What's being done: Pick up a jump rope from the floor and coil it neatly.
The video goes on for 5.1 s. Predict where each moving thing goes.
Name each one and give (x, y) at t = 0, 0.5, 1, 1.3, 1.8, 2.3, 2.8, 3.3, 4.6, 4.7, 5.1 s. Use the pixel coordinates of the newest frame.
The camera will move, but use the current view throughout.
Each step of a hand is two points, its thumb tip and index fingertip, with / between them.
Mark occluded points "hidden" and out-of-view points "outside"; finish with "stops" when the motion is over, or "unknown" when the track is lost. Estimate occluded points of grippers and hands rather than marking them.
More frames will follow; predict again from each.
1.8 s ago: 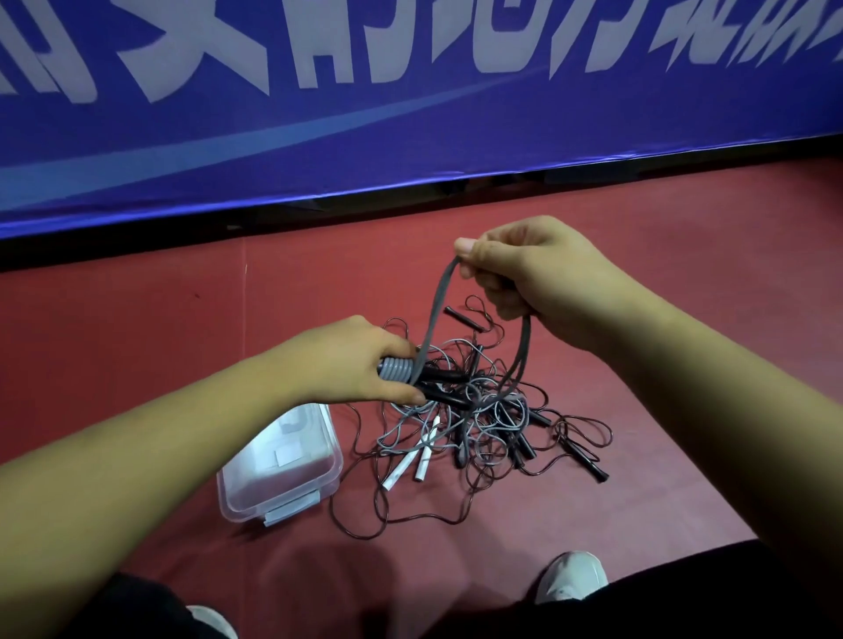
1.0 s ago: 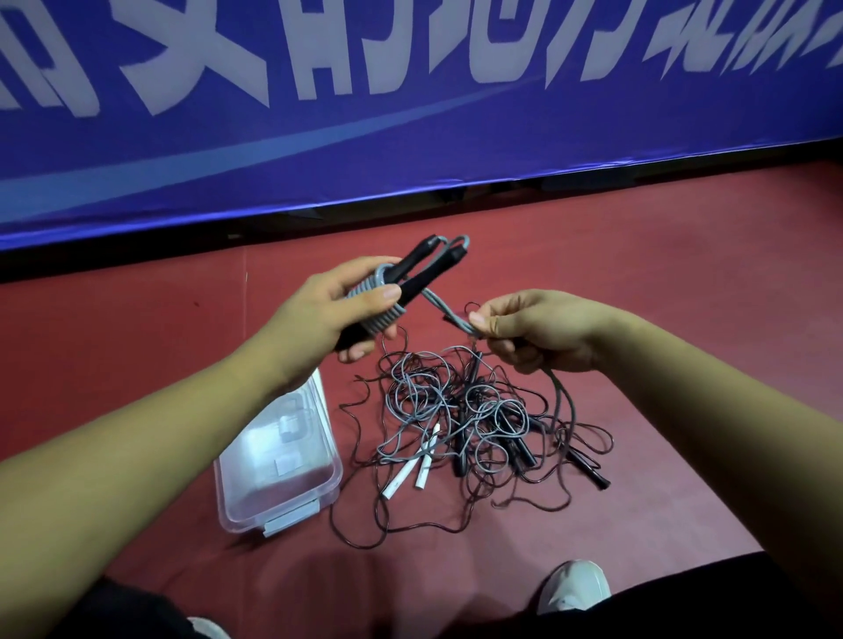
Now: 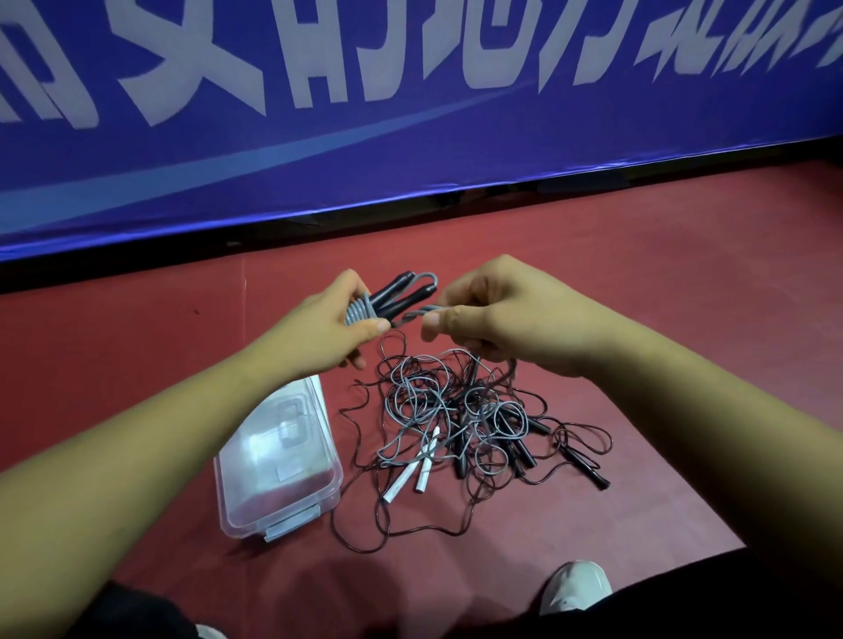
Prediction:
gray jump rope with black handles: (371, 307) (411, 364) (405, 378) (414, 351) (369, 295) (320, 263) (390, 353) (414, 419) (363, 330) (376, 350) (408, 393)
left hand: (389, 320)/(367, 306) (433, 384)/(420, 354) (427, 391)/(409, 390) (423, 348)/(405, 368) (371, 260)/(389, 264) (333, 254)/(320, 247) (394, 370)/(375, 345) (431, 434)/(414, 414) (378, 344)/(359, 322) (409, 377)/(366, 352) (431, 410)/(426, 399)
right hand: (426, 320)/(434, 342) (428, 298)/(444, 328) (459, 318)/(470, 320) (471, 338)/(477, 354) (444, 316)/(450, 333) (434, 308)/(436, 340) (440, 271)/(438, 302) (465, 289)/(478, 302) (418, 295)/(435, 330) (424, 284)/(438, 320) (451, 271)/(469, 301)

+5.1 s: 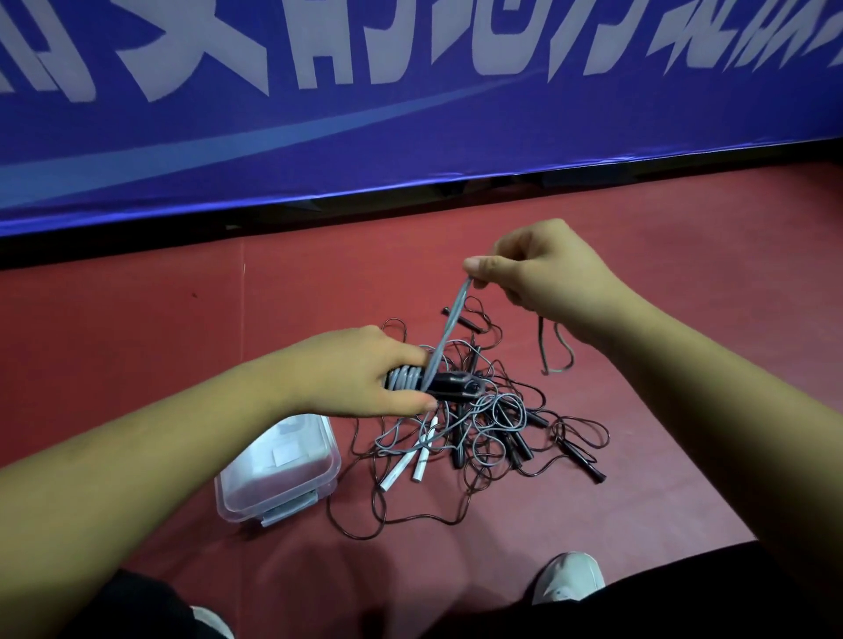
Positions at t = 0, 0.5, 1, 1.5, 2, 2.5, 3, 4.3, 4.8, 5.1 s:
gray jump rope with black handles: (414, 381) (365, 297) (332, 287) (368, 318) (418, 387) (376, 290) (362, 281) (391, 304) (365, 276) (394, 305)
left hand: (436, 399)/(431, 388) (380, 255)/(402, 228) (370, 253)/(368, 247) (380, 333)/(373, 312) (442, 398)/(421, 378) (404, 291)/(422, 262) (397, 295)/(391, 275) (435, 314)/(442, 282) (405, 285)/(391, 265) (418, 311)/(408, 281)
right hand: (462, 258)/(478, 289) (460, 292)/(460, 310) (439, 304)/(455, 325) (412, 303)/(438, 334) (453, 281)/(469, 301) (466, 302)/(471, 327) (440, 308)/(452, 329) (457, 304)/(455, 322) (439, 305)/(438, 327) (438, 325)/(465, 343)

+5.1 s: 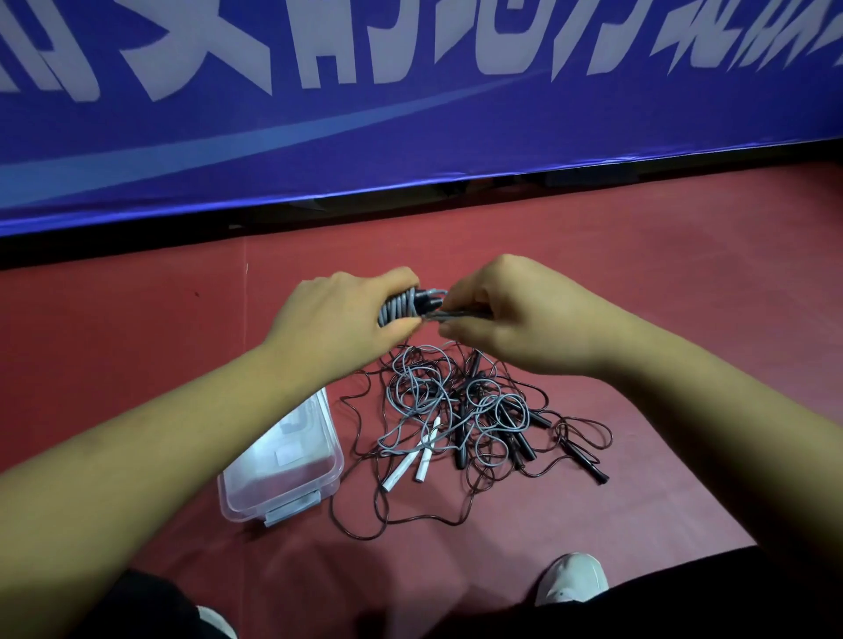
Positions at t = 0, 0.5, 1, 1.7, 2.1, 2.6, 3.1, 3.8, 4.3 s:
gray jump rope with black handles: (399, 306) (420, 330) (396, 343) (392, 334) (390, 333) (380, 328) (392, 335) (392, 345) (372, 357)
left hand: (423, 311)/(412, 281) (457, 351)/(425, 333) (435, 301)/(460, 258) (423, 261)/(429, 271) (416, 259)/(429, 271) (406, 253)/(416, 260) (431, 269)/(437, 277) (435, 273)/(443, 283) (429, 313)/(428, 319)
right hand: (444, 325)/(471, 343) (453, 285)/(465, 306) (454, 311)/(450, 325) (459, 248)/(455, 262) (466, 247)/(467, 237) (456, 273)/(432, 256) (447, 275)/(435, 277) (444, 266)/(449, 271) (428, 294)/(432, 300)

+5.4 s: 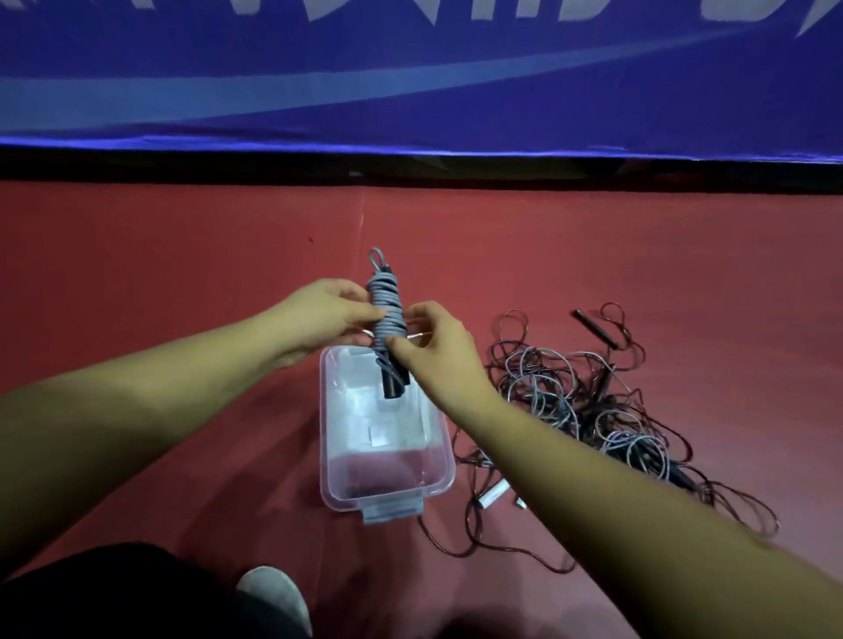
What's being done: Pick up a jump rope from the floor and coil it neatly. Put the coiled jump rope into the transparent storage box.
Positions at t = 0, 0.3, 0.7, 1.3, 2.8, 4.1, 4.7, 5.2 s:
gray jump rope with black handles: (387, 325) (370, 370) (373, 396) (376, 423) stops
gray jump rope with black handles: (622, 435) (622, 435) (622, 435) (622, 435) (621, 403) (679, 278) (654, 270) (633, 290)
left hand: (383, 315)/(381, 311) (362, 365)/(363, 327) (362, 377)/(376, 375) (377, 336)/(381, 348) (642, 354)/(626, 371) (589, 365)/(596, 360) (645, 328)/(627, 308) (663, 305)/(650, 311)
right hand: (392, 338)/(399, 323) (365, 381)/(377, 372) (371, 411)/(382, 395) (409, 370)/(417, 357) (708, 326)/(712, 326) outside (825, 329)/(795, 355) (750, 361)/(752, 388)

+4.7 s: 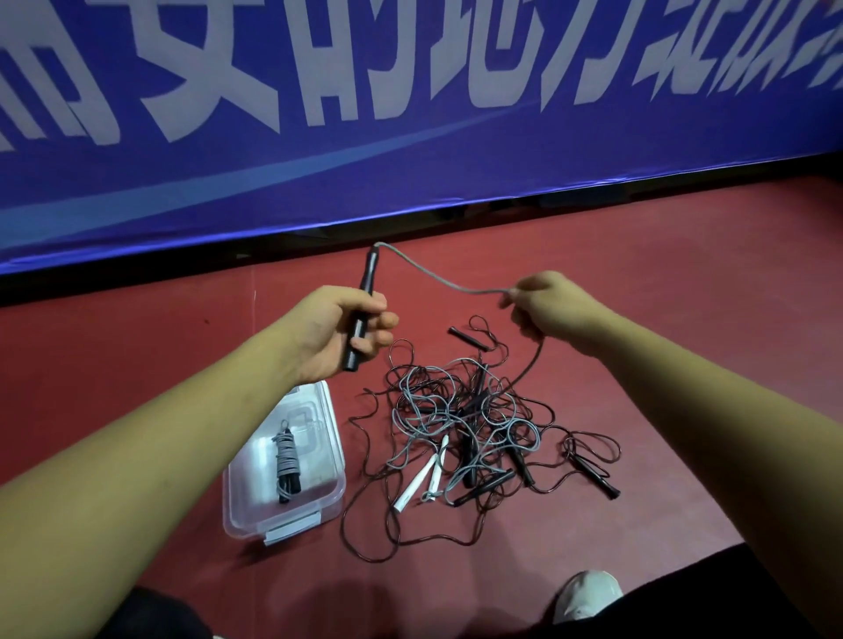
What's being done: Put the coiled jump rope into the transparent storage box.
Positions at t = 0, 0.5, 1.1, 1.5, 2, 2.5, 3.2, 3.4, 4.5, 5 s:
gray jump rope with black handles: (441, 281) (427, 298) (411, 358) (415, 289) (434, 334) (405, 297) (418, 293) (397, 294) (421, 300) (404, 308)
left hand: (386, 313)/(377, 304) (404, 299)/(393, 303) (360, 308)/(368, 302) (365, 275)/(360, 281) (396, 313)/(408, 311) (331, 280)/(337, 282) (360, 283)/(364, 286) (338, 282)/(342, 286) (375, 289)/(380, 298) (330, 307)/(333, 312)
right hand: (514, 293)/(503, 312) (457, 319)/(464, 334) (461, 351)/(469, 366) (501, 354)/(512, 365) (449, 343)/(466, 361) (521, 346)/(529, 359) (493, 335)/(500, 345) (508, 333)/(513, 345) (486, 327)/(490, 338) (505, 326)/(518, 346)

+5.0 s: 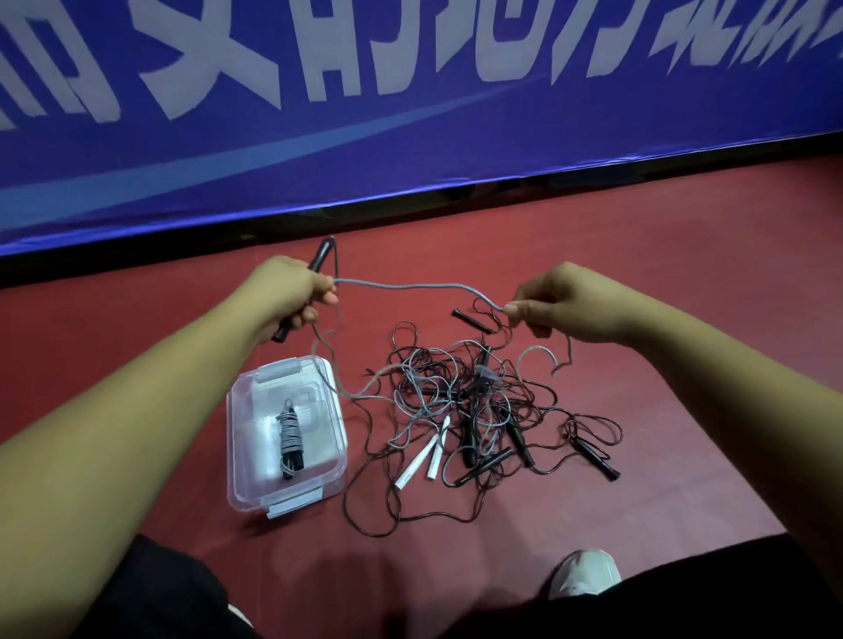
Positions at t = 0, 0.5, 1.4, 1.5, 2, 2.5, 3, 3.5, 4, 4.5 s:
gray jump rope with black handles: (402, 287) (414, 298) (396, 299) (390, 312) (413, 270) (361, 307) (390, 267) (425, 272) (367, 318) (376, 252)
left hand: (328, 286)/(330, 291) (368, 255)/(373, 258) (341, 272)/(336, 282) (349, 252)/(345, 268) (395, 258)/(387, 275) (351, 246)/(354, 259) (344, 241)/(338, 256) (422, 270)/(413, 285) (345, 257)/(345, 259) (333, 229)/(320, 232)
right hand: (504, 305)/(516, 326) (453, 331)/(480, 349) (474, 316)/(483, 333) (457, 324)/(469, 341) (461, 306)/(474, 323) (468, 319)/(477, 332) (508, 322)/(510, 329) (436, 278)/(445, 295) (476, 316)/(488, 332) (484, 336)/(495, 349)

